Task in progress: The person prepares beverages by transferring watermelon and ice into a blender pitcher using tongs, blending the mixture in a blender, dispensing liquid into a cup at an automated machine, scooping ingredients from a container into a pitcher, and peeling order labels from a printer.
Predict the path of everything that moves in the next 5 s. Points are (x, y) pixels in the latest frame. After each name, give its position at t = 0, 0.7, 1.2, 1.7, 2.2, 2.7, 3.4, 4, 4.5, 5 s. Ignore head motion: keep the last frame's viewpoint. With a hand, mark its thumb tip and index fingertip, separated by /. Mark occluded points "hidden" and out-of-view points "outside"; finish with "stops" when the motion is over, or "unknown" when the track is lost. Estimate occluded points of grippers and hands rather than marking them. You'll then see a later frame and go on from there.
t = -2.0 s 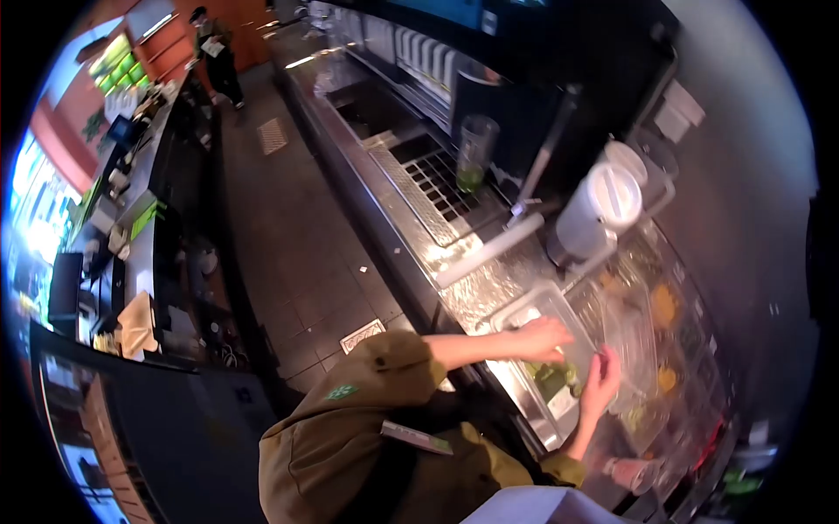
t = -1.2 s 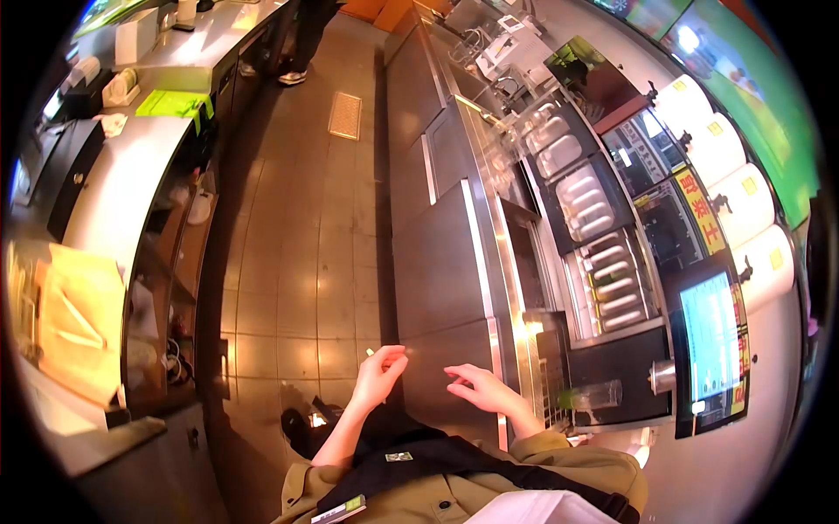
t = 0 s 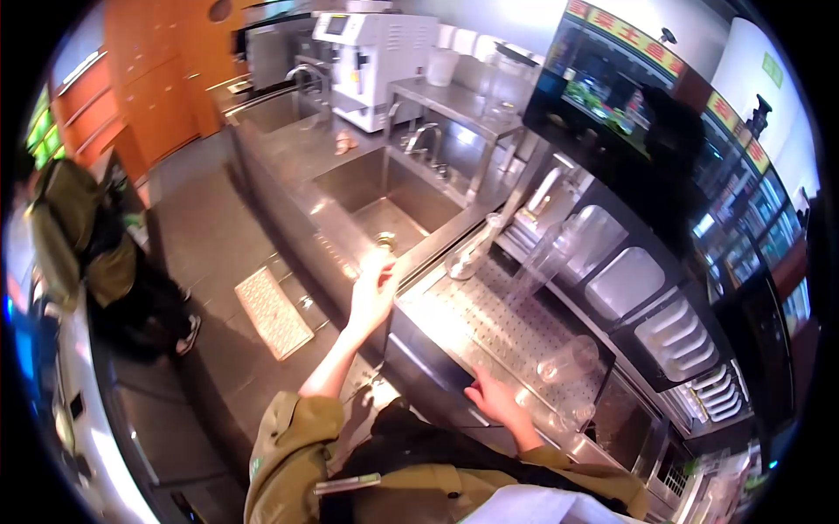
clear square blender pitcher: (507, 84) (502, 79) (467, 88) (421, 233) (601, 514) outside (706, 503) stops
black pitcher lid: (516, 55) (507, 45) (454, 35) (500, 313) hidden hidden hidden hidden hidden hidden
left hand: (394, 282)/(390, 267) (498, 76)/(490, 71) (401, 81)/(408, 75) (391, 183)/(403, 173) (571, 469)/(576, 454) outside/(687, 522) (695, 509)/(695, 506) (699, 522)/(703, 518) unknown
right hand: (466, 392)/(472, 370) (424, 242)/(433, 250) (415, 83)/(444, 64) (459, 319)/(472, 319) (547, 485)/(553, 479) outside outside/(709, 522) (710, 519)/(711, 517) (703, 516)/(705, 514) unknown

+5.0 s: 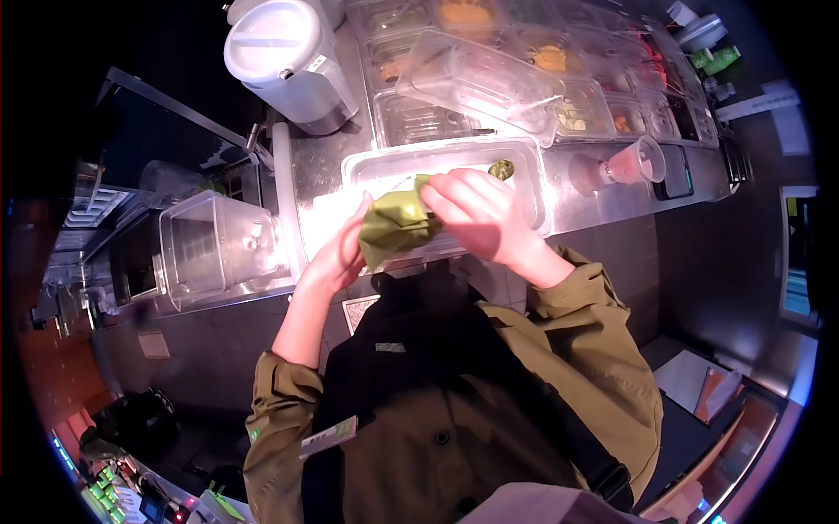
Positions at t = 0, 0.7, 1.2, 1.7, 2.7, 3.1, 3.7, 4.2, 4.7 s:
green pouch of paste: (400, 220) (382, 225) (355, 258) (217, 385) (162, 288) (156, 297) (158, 305) (162, 317) (165, 294)
long-handled metal scoop spoon: (496, 172) (496, 172) hidden hidden (187, 228) (190, 229) (190, 252) (201, 249) (186, 233)
left hand: (368, 194)/(402, 202) (337, 256)/(378, 209) (326, 261)/(349, 245) (209, 424)/(194, 375) (158, 305)/(146, 285) (155, 307)/(143, 287) (158, 310)/(140, 293) (160, 320)/(142, 308) (167, 297)/(152, 283)
right hand: (439, 218)/(432, 196) (430, 214)/(434, 195) (461, 210)/(447, 194) (454, 155)/(451, 155) (181, 224)/(189, 221) (188, 220)/(197, 219) (192, 256)/(192, 249) (199, 243)/(205, 237) (185, 210)/(192, 218)

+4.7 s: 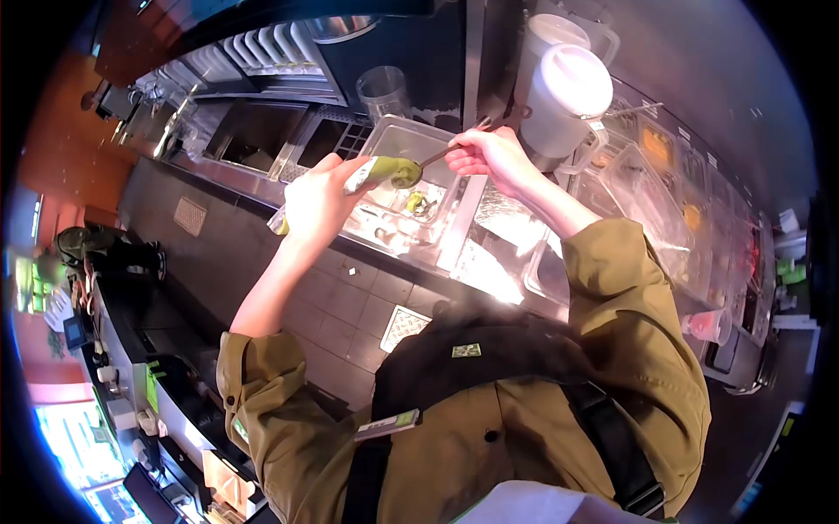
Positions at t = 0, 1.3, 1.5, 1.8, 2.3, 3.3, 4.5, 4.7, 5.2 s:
green pouch of paste: (347, 181) (338, 241) (339, 237) (342, 238) (339, 260) (611, 300) (578, 288) (574, 314) (619, 430)
long-handled metal scoop spoon: (443, 153) (399, 176) (395, 179) (396, 173) (591, 170) (626, 278) hidden hidden (641, 397)
clear rectangular food tub: (553, 269) (553, 269) (553, 269) (553, 269) (553, 269) (553, 269) (594, 285) (589, 301) (631, 423)
clear rectangular tub lid: (648, 210) (648, 210) (648, 210) (648, 210) (648, 210) (648, 210) (561, 267) (560, 283) (624, 417)
left hand: (369, 185)/(366, 161) (324, 210)/(363, 202) (327, 210)/(364, 202) (329, 206)/(360, 199) (328, 228)/(368, 224) (607, 307)/(616, 288) (533, 255)/(528, 257) (527, 310)/(525, 309) (607, 458)/(607, 444)
right hand: (460, 136)/(453, 147) (399, 176)/(407, 180) (398, 189)/(408, 192) (392, 189)/(405, 196) (593, 170)/(575, 168) (678, 294)/(678, 294) (666, 344)/(664, 356) (682, 381)/(675, 384) (709, 383)/(703, 375)

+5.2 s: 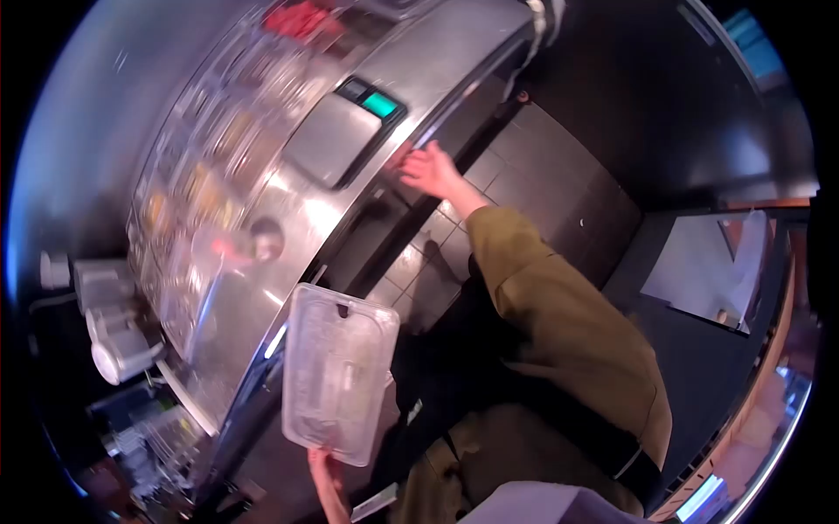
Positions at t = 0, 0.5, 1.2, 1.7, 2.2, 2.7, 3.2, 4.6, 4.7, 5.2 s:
clear square blender pitcher: (170, 439) (170, 439) (170, 439) (170, 439) (170, 439) (170, 439) (173, 451) (146, 424) stops
green pouch of paste: (347, 389) (365, 359) (453, 146) hidden hidden hidden hidden hidden hidden hidden
clear rectangular food tub: (340, 377) (352, 356) (429, 149) hidden hidden hidden hidden hidden hidden hidden
clear rectangular tub lid: (338, 373) (355, 352) (425, 150) hidden hidden hidden hidden hidden hidden hidden
tall clear shaker cup with green contents: (145, 413) (145, 413) (145, 413) (145, 413) (145, 413) (145, 413) (146, 413) (175, 401) stops
stainless steel fridge door: (452, 138) (432, 135) (549, 160) (552, 160) (370, 250) stops
left hand: (327, 449)/(319, 435) (387, 428)/(377, 416) (435, 186)/(431, 189) (424, 173)/(427, 177) (308, 408)/(310, 405) (206, 482)/(202, 480) (186, 473)/(182, 475) (153, 448)/(144, 443) stops
right hand: (430, 140)/(407, 155) (420, 147)/(414, 137) (612, 169)/(621, 158) (592, 176)/(599, 170) (294, 326)/(281, 295) (197, 440)/(185, 430) (144, 436)/(124, 420) (134, 450)/(120, 447) (122, 479)/(115, 480) (116, 498)/(114, 500)

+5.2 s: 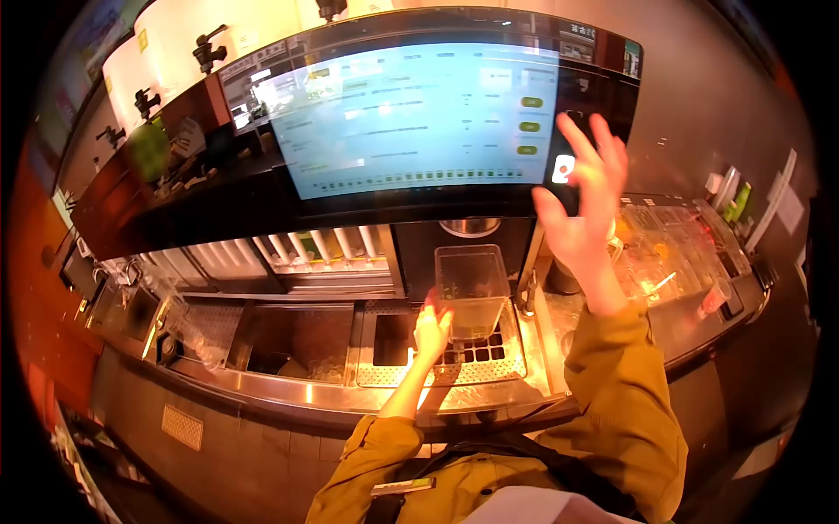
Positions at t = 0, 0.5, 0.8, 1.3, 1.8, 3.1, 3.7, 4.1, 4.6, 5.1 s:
tall clear shaker cup with green contents: (600, 325) (600, 325) (600, 325) (600, 325) (606, 311) hidden hidden (783, 280) stops
strip of printed order labels: hidden hidden hidden hidden hidden (772, 296) (785, 293) (795, 292) stops
left hand: (450, 312)/(431, 291) (448, 313)/(434, 293) (447, 312)/(433, 291) (621, 337)/(601, 306) (625, 309)/(613, 295) (758, 253)/(757, 247) (776, 221)/(774, 217) (788, 292)/(786, 300) (788, 291)/(786, 293) (788, 286)/(787, 288)
right hand: (543, 188)/(568, 179) (566, 398)/(573, 382) (596, 417)/(603, 404) (676, 448)/(680, 443) (701, 383)/(701, 378) (769, 311)/(769, 311) (782, 306)/(780, 304) (791, 297)/(789, 295) (791, 294)/(791, 292) (791, 292)/(792, 288)

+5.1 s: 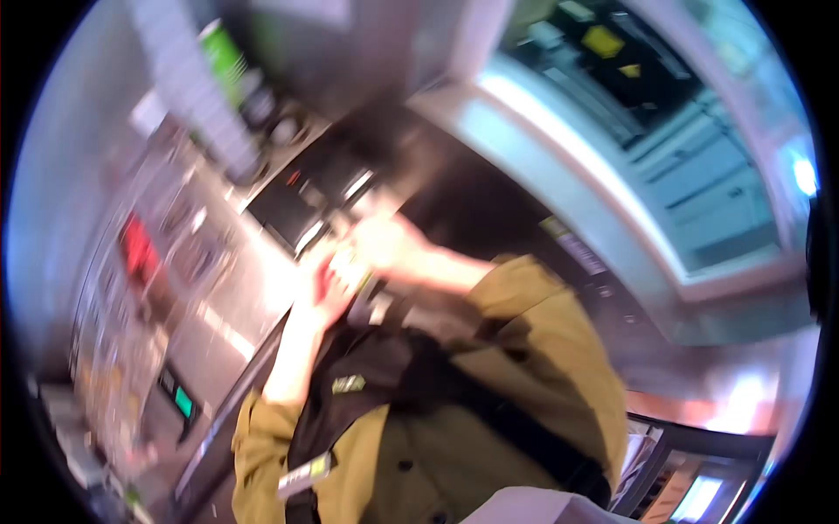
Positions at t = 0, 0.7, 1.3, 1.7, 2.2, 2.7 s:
strip of printed order labels: (351, 266) (378, 270) (420, 286) (404, 238) (382, 240) (379, 209)
white and green order sticker: hidden hidden (400, 261) (343, 293) (323, 291) (317, 265)
left hand: (330, 248)/(341, 244) (353, 240)/(369, 244) (387, 199)/(396, 201) (375, 210)/(390, 205) (374, 213)/(387, 212) (371, 203)/(386, 203)
right hand: (364, 257)/(357, 247) (375, 251)/(371, 241) (405, 231)/(415, 217) (401, 206)/(401, 190) (399, 222)/(400, 209) (387, 185)/(393, 172)

